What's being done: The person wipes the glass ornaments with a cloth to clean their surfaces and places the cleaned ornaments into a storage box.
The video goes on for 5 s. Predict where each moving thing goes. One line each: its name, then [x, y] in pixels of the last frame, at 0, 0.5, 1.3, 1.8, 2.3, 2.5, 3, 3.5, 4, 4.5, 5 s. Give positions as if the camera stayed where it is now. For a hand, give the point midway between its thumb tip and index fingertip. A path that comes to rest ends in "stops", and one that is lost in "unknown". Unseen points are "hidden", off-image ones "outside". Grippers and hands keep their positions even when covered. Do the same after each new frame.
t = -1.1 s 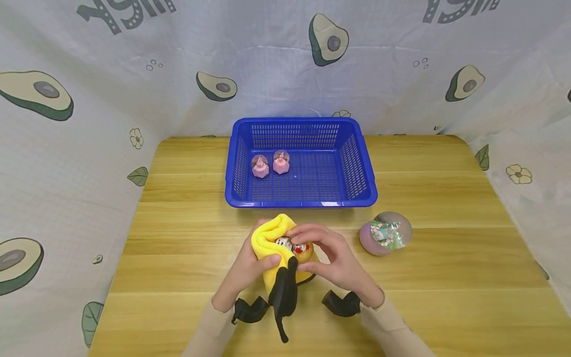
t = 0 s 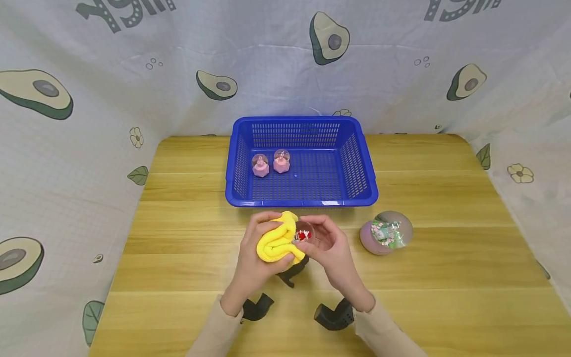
yellow cloth with black trim: [279, 244] [276, 254] [278, 250] [283, 248] [275, 254] [276, 255] [287, 244] [277, 249] [278, 254] [273, 249] [264, 254]
small white snow globe with red figure: [302, 235] [293, 245] [301, 239] [303, 235] [293, 246] [295, 244] [308, 233] [299, 236] [301, 242] [304, 236] [309, 196]
left hand: [298, 242] [290, 237] [298, 246] [301, 249] [288, 236] [290, 239] [308, 250] [293, 234] [294, 238] [287, 238] [272, 242]
right hand: [310, 233] [304, 256] [312, 236] [310, 233] [307, 253] [308, 250] [313, 227] [311, 234] [311, 242] [316, 235] [321, 191]

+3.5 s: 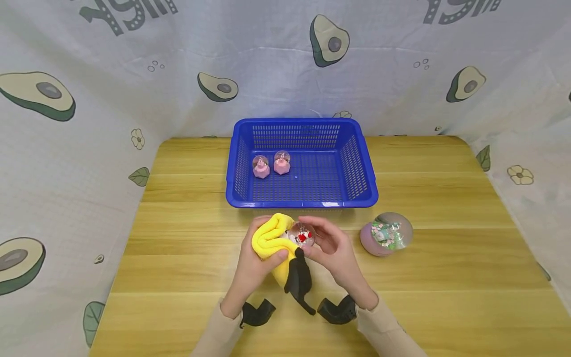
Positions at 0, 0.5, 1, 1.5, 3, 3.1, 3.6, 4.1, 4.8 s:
yellow cloth with black trim: [277, 250] [279, 254] [273, 250] [264, 255] [259, 265] stops
small white snow globe with red figure: [300, 236] [301, 242] [304, 237] [309, 197] [305, 152] [305, 152] [305, 162] stops
left hand: [294, 235] [294, 239] [287, 238] [272, 243] [266, 253] stops
right hand: [312, 234] [312, 242] [317, 235] [321, 191] [317, 143] [317, 144] [316, 156] [317, 139] [362, 128]

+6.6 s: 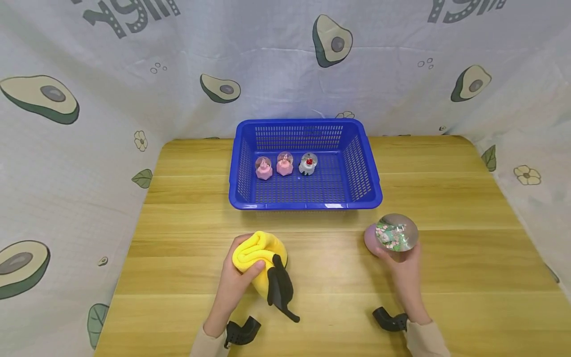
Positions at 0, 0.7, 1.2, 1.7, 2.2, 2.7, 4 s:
yellow cloth with black trim: [263, 264] [262, 265] [266, 263] [269, 258] [278, 251] [272, 249] [269, 251]
large snow globe with pink base: [391, 235] [391, 234] [391, 225] [375, 227] [340, 243] [326, 245] [304, 246]
left hand: [271, 251] [270, 252] [272, 252] [275, 248] [285, 243] stops
right hand: [404, 239] [402, 240] [398, 231] [384, 235] [354, 249] [345, 245] [327, 241]

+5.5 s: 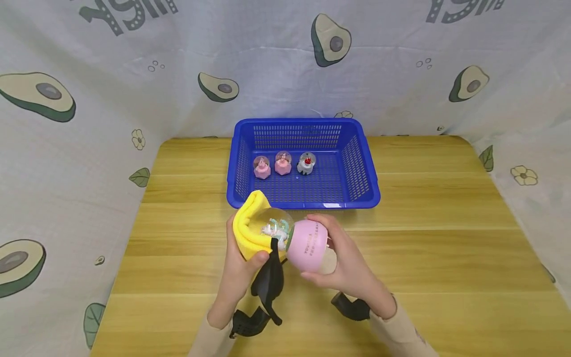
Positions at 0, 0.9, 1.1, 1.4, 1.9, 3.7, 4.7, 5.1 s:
yellow cloth with black trim: [256, 242] [273, 244] [278, 245] [278, 247] [272, 240] [282, 255] [282, 239] [283, 244]
large snow globe with pink base: [292, 239] [300, 253] [304, 251] [315, 245] [314, 239] [307, 230] [311, 234] [308, 241]
left hand: [267, 229] [300, 243] [305, 257] [313, 268] [312, 263] [276, 227] [303, 241] [306, 241]
right hand: [314, 247] [318, 259] [323, 254] [329, 240] [331, 234] [335, 242] [338, 232] [331, 240]

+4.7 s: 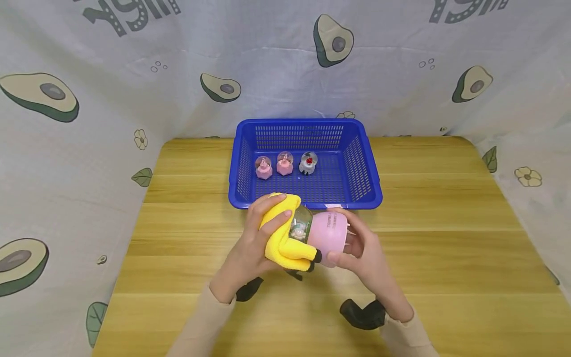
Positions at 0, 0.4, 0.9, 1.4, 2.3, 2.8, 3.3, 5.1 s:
yellow cloth with black trim: [283, 239] [285, 244] [273, 254] [276, 254] [249, 243] [253, 249] [265, 249] [284, 281]
large snow globe with pink base: [312, 234] [310, 241] [304, 260] [308, 236] [317, 230] [336, 229] [325, 234] [316, 242]
left hand: [304, 241] [308, 242] [280, 237] [270, 239] [247, 233] [251, 238] [263, 238] [284, 258]
right hand: [339, 233] [332, 240] [329, 257] [338, 232] [338, 238] [336, 239] [344, 225] [344, 246]

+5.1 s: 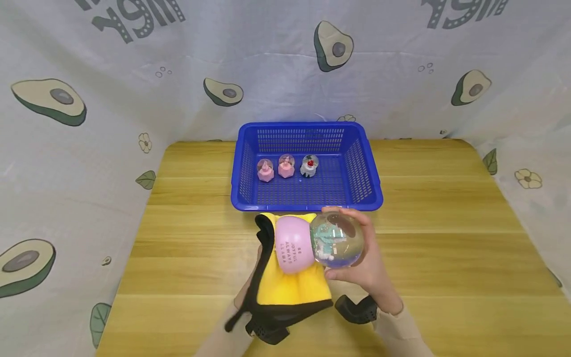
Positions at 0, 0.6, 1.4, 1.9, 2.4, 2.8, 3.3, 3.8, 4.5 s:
yellow cloth with black trim: [285, 281] [286, 254] [282, 250] [286, 250] [285, 251] [281, 256] [283, 260] [283, 247] [287, 250]
large snow globe with pink base: [317, 242] [317, 230] [314, 236] [318, 238] [315, 242] [317, 259] [317, 256] [325, 236] [318, 240]
left hand: [286, 258] [287, 240] [294, 240] [302, 250] [301, 240] [305, 244] [306, 254] [311, 261] [309, 240]
right hand: [344, 245] [340, 235] [338, 242] [338, 238] [332, 247] [326, 269] [327, 261] [341, 232] [332, 244]

